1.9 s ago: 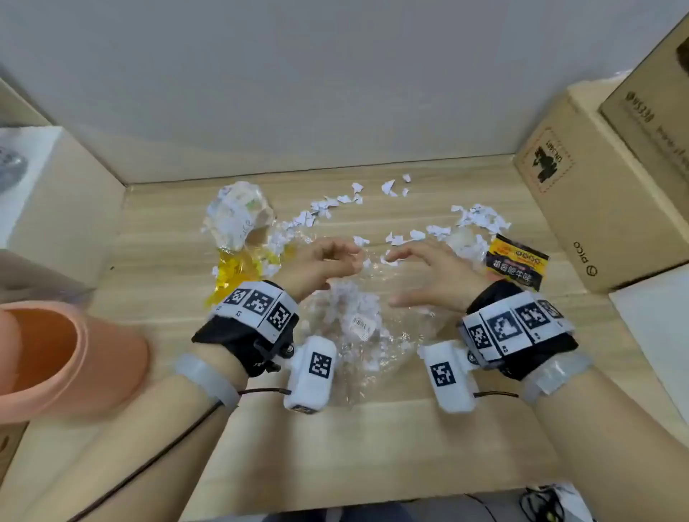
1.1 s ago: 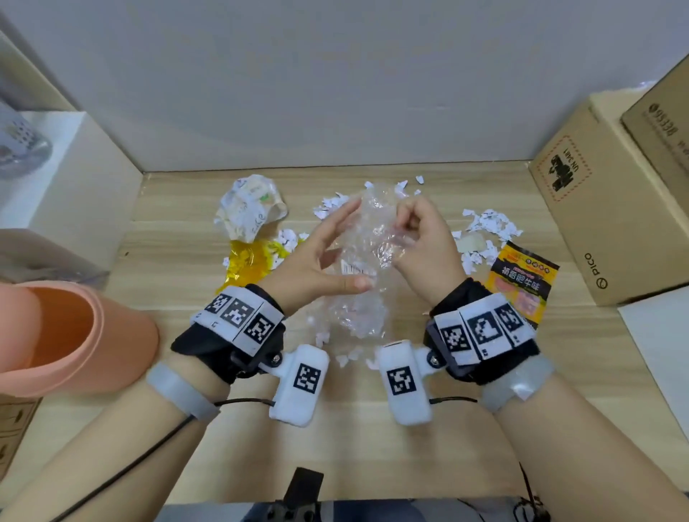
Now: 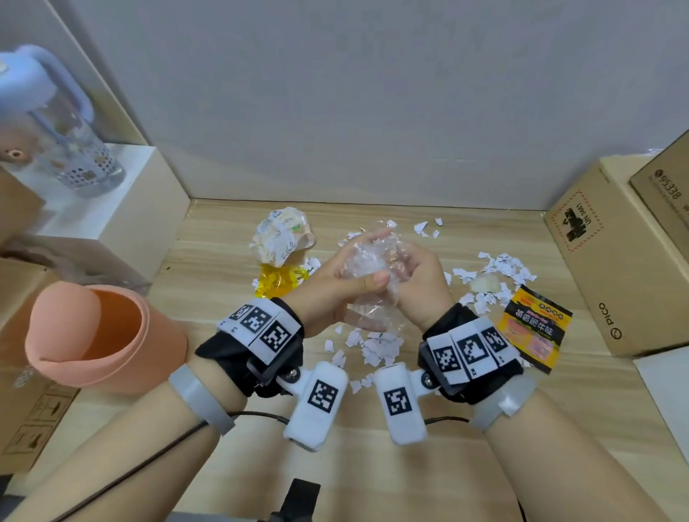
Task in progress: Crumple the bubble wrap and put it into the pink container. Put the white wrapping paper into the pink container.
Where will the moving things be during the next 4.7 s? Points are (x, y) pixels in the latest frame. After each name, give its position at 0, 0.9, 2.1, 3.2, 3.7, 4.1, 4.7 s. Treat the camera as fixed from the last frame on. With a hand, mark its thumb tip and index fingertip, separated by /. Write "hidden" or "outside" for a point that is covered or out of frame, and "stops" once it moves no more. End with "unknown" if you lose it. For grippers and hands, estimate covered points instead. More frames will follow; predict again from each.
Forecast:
clear bubble wrap: (374, 274) (325, 272) (152, 274) hidden hidden hidden hidden
pink swing-lid container: (105, 338) (105, 338) (195, 303) (196, 290) (206, 284) (217, 267) (215, 264)
crumpled white wrapping paper: (283, 235) (283, 235) (283, 235) (283, 235) (283, 235) (275, 235) (215, 207)
left hand: (404, 282)/(399, 234) (328, 278)/(316, 240) (127, 264)/(140, 243) (125, 254)/(151, 236) (134, 239)/(152, 223) (154, 217)/(167, 199) (155, 215)/(162, 196)
right hand: (362, 284)/(363, 257) (319, 277)/(325, 251) (171, 280)/(200, 254) (148, 329)/(164, 321) (161, 296)/(171, 284) (267, 248)/(286, 207) (223, 221)/(212, 195)

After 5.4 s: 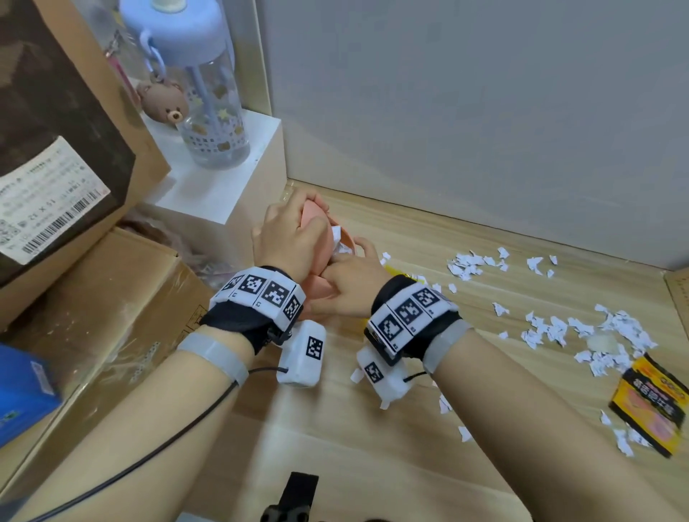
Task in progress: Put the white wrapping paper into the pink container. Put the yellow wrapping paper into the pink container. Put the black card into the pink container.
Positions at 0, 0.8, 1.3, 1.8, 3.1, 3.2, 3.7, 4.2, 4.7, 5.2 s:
pink swing-lid container: (322, 253) (320, 249) (329, 264) (328, 265) (326, 277) (327, 277) (358, 287) (370, 290) (367, 290) (363, 288)
crumpled white wrapping paper: (339, 240) (340, 255) (340, 265) (340, 265) hidden hidden hidden hidden hidden hidden
yellow wrapping paper: (392, 270) (390, 289) (389, 296) (400, 300) (348, 249) (348, 263) (366, 261) stops
black and yellow card: (649, 404) (649, 404) (649, 404) (649, 404) (649, 404) (649, 404) (649, 404) (506, 342) (489, 349) (456, 286)
left hand: (314, 224)/(330, 206) (318, 224)/(335, 206) (321, 224)/(338, 205) (320, 224)/(337, 205) (323, 235)/(340, 217) (323, 236)/(340, 219) (340, 245)/(355, 220) (350, 246)/(361, 221) stops
right hand: (301, 302)/(326, 301) (302, 313)/(290, 264) (359, 334)/(386, 251) (404, 312)/(388, 297) (331, 280)/(332, 307) (336, 279)/(330, 289) (574, 356)/(610, 339) (499, 363)/(501, 344) (494, 363)/(506, 357) (476, 299)/(471, 282)

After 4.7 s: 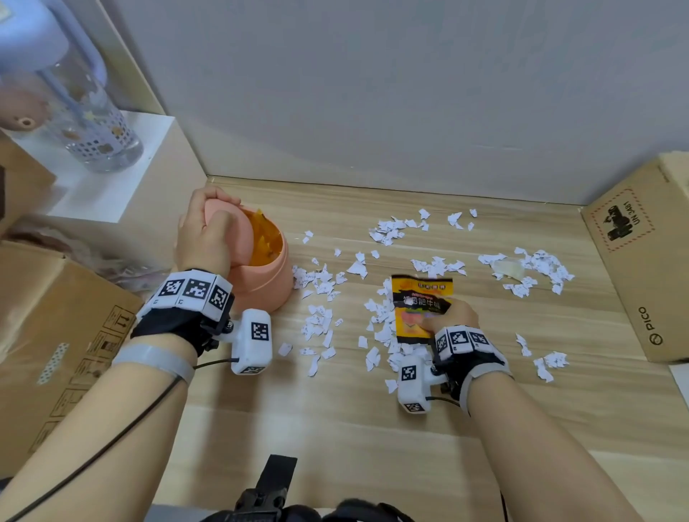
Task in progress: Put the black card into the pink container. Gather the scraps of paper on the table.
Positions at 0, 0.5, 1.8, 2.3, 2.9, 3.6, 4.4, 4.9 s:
black and yellow card: (421, 307) (358, 248) (278, 232) (276, 247) (273, 263) (276, 247) stops
small translucent white scrap: (508, 269) (508, 269) (508, 269) (508, 269) (508, 269) (498, 272) (282, 242) (276, 263)
left hand: (225, 222)/(235, 196) (222, 219)/(234, 195) (222, 212)/(237, 195) (228, 217)/(241, 195) (224, 215)/(237, 191) (233, 219)/(243, 191) (243, 226)/(248, 205) (256, 229)/(244, 207)
right hand: (416, 316)/(430, 309) (368, 255)/(356, 239) (267, 223)/(270, 190) (271, 261)/(276, 271) (264, 256)/(254, 262) (495, 287)/(489, 268) (281, 250)/(267, 232) (290, 257)/(260, 230)

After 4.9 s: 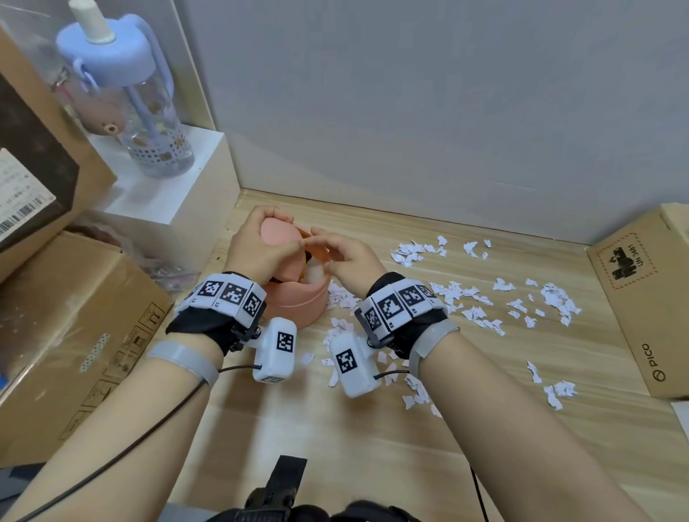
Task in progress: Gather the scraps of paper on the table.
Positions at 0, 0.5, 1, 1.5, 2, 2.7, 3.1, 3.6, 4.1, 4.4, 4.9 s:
pink swing-lid container: (295, 277) (257, 276) (246, 275) stops
white paper scraps: (452, 301) (452, 301) (409, 309) (415, 318) (423, 328) (430, 313) (418, 318) (428, 315) (428, 326) (430, 365) (425, 364)
left hand: (306, 241)/(293, 219) (248, 234)/(241, 213) (303, 228)/(309, 205) (347, 326)/(316, 298) (400, 312)/(393, 293) (410, 271)/(415, 247) (404, 260)/(400, 238) (430, 243)/(424, 228) (438, 295)/(434, 276) (436, 338)/(426, 315) (422, 313)/(422, 312)
right hand: (329, 270)/(303, 242) (323, 331)/(307, 308) (358, 350)/(359, 310) (526, 371)/(565, 358) (462, 338)/(479, 306) (492, 293)/(504, 262) (494, 287)/(501, 262) (470, 253)/(482, 233) (445, 302)/(438, 275) (446, 344)/(437, 314) (437, 347)/(428, 321)

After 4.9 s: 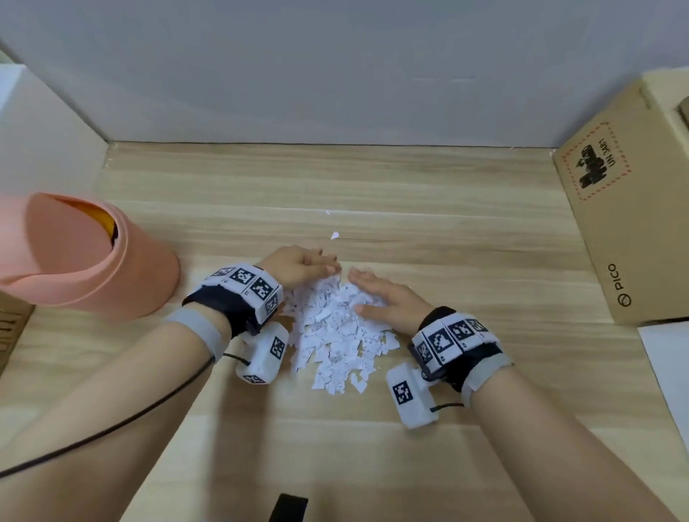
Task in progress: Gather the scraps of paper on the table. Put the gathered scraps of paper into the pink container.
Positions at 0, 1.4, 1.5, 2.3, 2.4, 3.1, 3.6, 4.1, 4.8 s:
pink swing-lid container: (86, 256) (86, 256) (86, 256) (86, 256) (86, 256) (189, 267) (203, 276) stops
white paper scraps: (338, 328) (338, 355) (313, 366) (313, 366) (313, 366) (313, 366) (290, 361) (286, 368) outside
left hand: (334, 268)/(341, 265) (315, 304)/(325, 282) (265, 296)/(263, 271) (147, 218)/(137, 161) (25, 196)/outside (138, 282)/(127, 180) (172, 281)/(159, 207) (172, 281)/(164, 205) (166, 283)/(169, 203)
right hand: (352, 306)/(347, 275) (361, 326)/(371, 286) (391, 321)/(409, 286) (254, 272)/(245, 249) (192, 263)/(174, 246) (171, 319)/(179, 286) (304, 350)/(314, 287) (337, 336)/(322, 319) (202, 270)/(194, 230)

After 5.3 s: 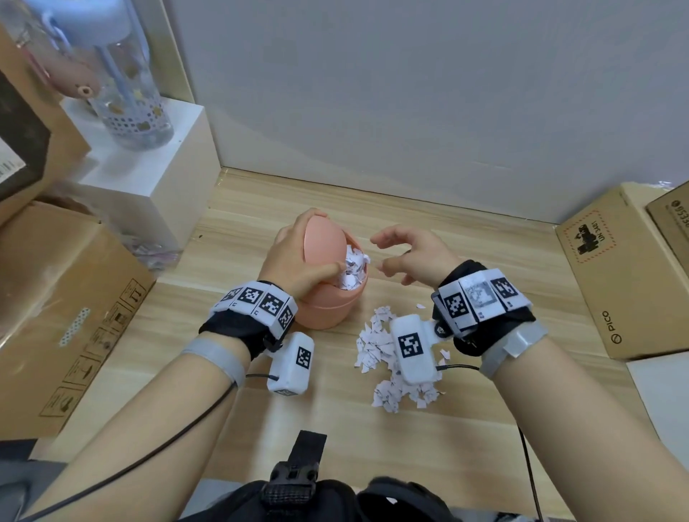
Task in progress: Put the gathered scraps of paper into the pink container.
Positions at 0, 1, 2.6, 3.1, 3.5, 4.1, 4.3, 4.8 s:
pink swing-lid container: (332, 274) (335, 271) (325, 270) (336, 270) (313, 266) (326, 264) (348, 272) (351, 277)
white paper scraps: (388, 361) (385, 336) (385, 345) (385, 345) (374, 327) (379, 346) (395, 371) (380, 366)
left hand: (346, 264)/(331, 215) (348, 264)/(334, 213) (345, 267)/(330, 215) (348, 264)/(332, 212) (322, 263)/(303, 207) (333, 266)/(324, 209) (357, 272)/(349, 215) (359, 274)/(351, 217)
right hand: (378, 264)/(371, 239) (390, 331)/(388, 331) (343, 309)/(341, 291) (427, 315)/(452, 291) (362, 318)/(377, 286) (366, 330)/(352, 309) (381, 360)/(367, 339) (389, 393)/(363, 352)

